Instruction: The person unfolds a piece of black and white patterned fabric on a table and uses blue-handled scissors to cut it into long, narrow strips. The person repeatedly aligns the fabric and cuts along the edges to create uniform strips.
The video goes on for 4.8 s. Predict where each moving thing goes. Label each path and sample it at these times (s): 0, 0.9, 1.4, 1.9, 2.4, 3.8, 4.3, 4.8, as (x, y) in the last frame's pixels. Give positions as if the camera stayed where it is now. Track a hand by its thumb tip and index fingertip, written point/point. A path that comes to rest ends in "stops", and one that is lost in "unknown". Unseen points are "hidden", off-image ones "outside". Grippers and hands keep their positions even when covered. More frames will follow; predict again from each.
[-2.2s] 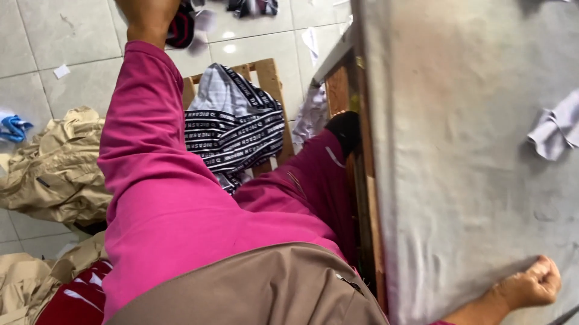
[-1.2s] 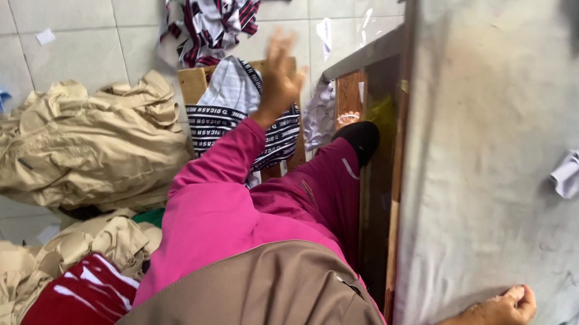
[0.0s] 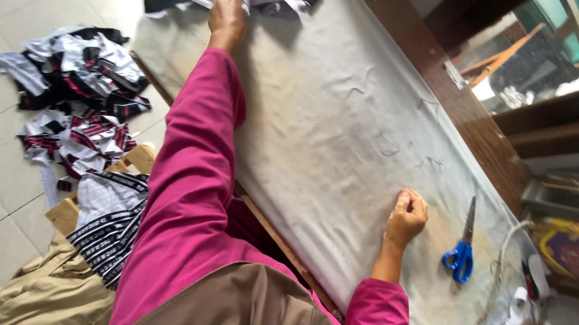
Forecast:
black and white lettered fabric: (107, 226) (107, 226) (107, 226) (107, 226) (147, 229) (361, 175) (338, 188) (319, 181)
white fabric scrap with red-striped black end: (246, 5) (184, 52) (96, 123) outside hidden hidden hidden hidden
black fabric strip with white back: hidden hidden hidden hidden hidden (352, 54) (231, 149) (73, 188)
left hand: (243, 13)/(248, 7) (181, 53)/(180, 50) unknown
right hand: (405, 194)/(403, 192) (421, 196)/(417, 189) unknown

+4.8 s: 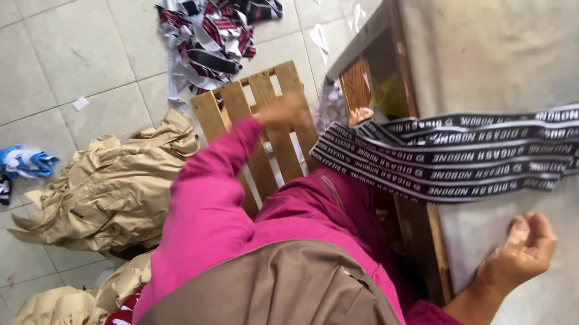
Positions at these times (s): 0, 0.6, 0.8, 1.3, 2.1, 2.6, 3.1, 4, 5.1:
black and white lettered fabric: (461, 155) (490, 150) (528, 235) (474, 192) (499, 227) (535, 295) (478, 226) (507, 150) (513, 305)
left hand: (299, 118)/(302, 111) (444, 187)/(460, 185) outside (481, 187)/(506, 151) (393, 159)/(402, 163) (266, 125)/(282, 104) (473, 226)/(479, 228) (408, 192)/(406, 174) (417, 295)/(445, 301)
right hand: (524, 221)/(535, 217) (524, 249)/(552, 249) (545, 233)/(573, 237) outside outside outside outside (429, 274)/(432, 244) outside

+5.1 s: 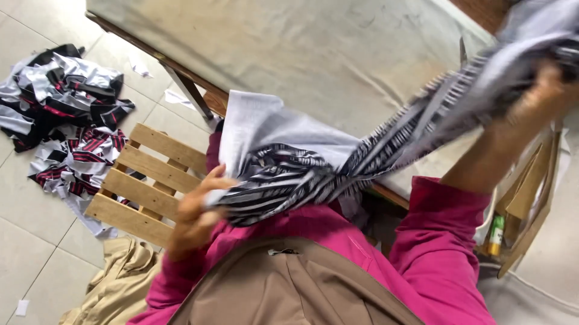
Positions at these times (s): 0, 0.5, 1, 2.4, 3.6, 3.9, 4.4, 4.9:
black and white lettered fabric: (362, 158) (303, 137) (314, 138) (316, 92) (340, 84) (351, 122) (367, 124) (359, 24)
left hand: (221, 211)/(231, 197) (100, 221)/(103, 219) (275, 213)/(253, 166) (277, 120)/(256, 74) (216, 34)/(221, 26) (249, 95)/(252, 95) (260, 128)/(265, 129) unknown
right hand: (544, 62)/(558, 50) (461, 56)/(483, 50) (298, 187)/(299, 172) (394, 64)/(396, 59) (423, 173)/(419, 166) (449, 177)/(441, 176) (458, 176)/(454, 179) (514, 5)/outside

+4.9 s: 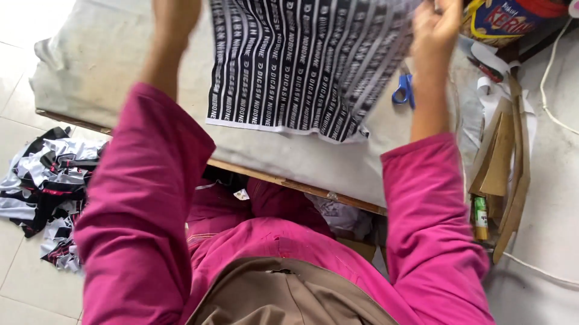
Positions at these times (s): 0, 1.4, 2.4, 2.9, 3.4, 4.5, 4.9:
black and white lettered fabric: (294, 63) (283, 63) (300, 57) (375, 40) (283, 20) (321, 69) (315, 77)
right hand: (424, 15)/(432, 7) (327, 11)/outside (357, 119)/(374, 105) (432, 9)/outside unknown

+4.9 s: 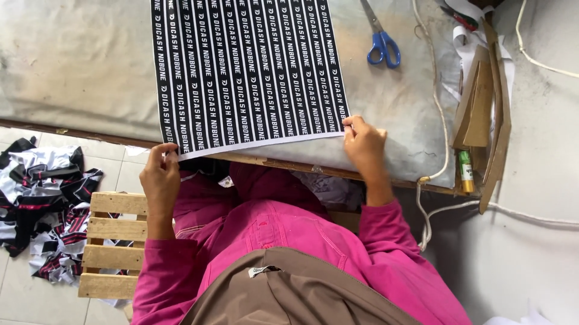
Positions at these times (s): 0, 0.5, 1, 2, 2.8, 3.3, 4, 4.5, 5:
black and white lettered fabric: (249, 72) (237, 79) stops
blue-handled scissors: (380, 36) (371, 35) (390, 142) (346, 160) (347, 158) (347, 156) (343, 145) (343, 141) (342, 140)
left hand: (173, 153)/(175, 147) (302, 104)/(299, 80) (299, 100)/(301, 77) (300, 103)/(301, 81) (312, 113)/(302, 82) (311, 114)/(301, 83) (310, 118)/(300, 84) (311, 119)/(300, 85) (325, 111)/(312, 77)
right hand: (351, 125)/(348, 124) (376, 50)/(383, 49) (405, 155)/(392, 158) (350, 173)/(343, 184) (346, 170)/(346, 182) (345, 168)/(346, 179) (342, 156)/(341, 169) (341, 152)/(342, 164) (340, 152)/(340, 163)

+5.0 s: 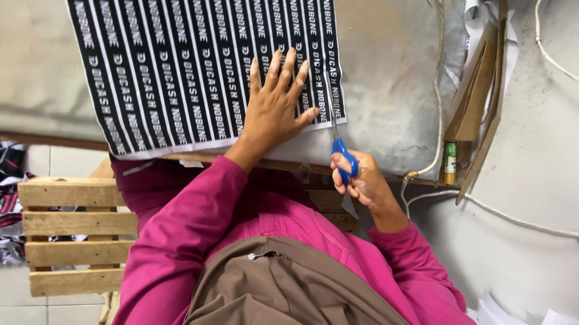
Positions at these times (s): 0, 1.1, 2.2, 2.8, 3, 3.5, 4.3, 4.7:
blue-handled scissors: (337, 141) (335, 129) (332, 105) (330, 93) (331, 82) (330, 70) (332, 71) (400, 49)
left hand: (321, 108)/(307, 60) (319, 115)/(303, 67) (320, 116)/(303, 68) (319, 115)/(303, 67) (319, 114)/(303, 67) (319, 114)/(303, 67) (319, 118)/(302, 69) (263, 86)/(261, 68)
right hand: (334, 156)/(332, 167) (332, 147)/(331, 158) (327, 119)/(326, 133) (323, 107)/(324, 122) (327, 95)/(324, 113) (325, 80)/(322, 100) (327, 81)/(327, 98) (387, 76)/(407, 60)

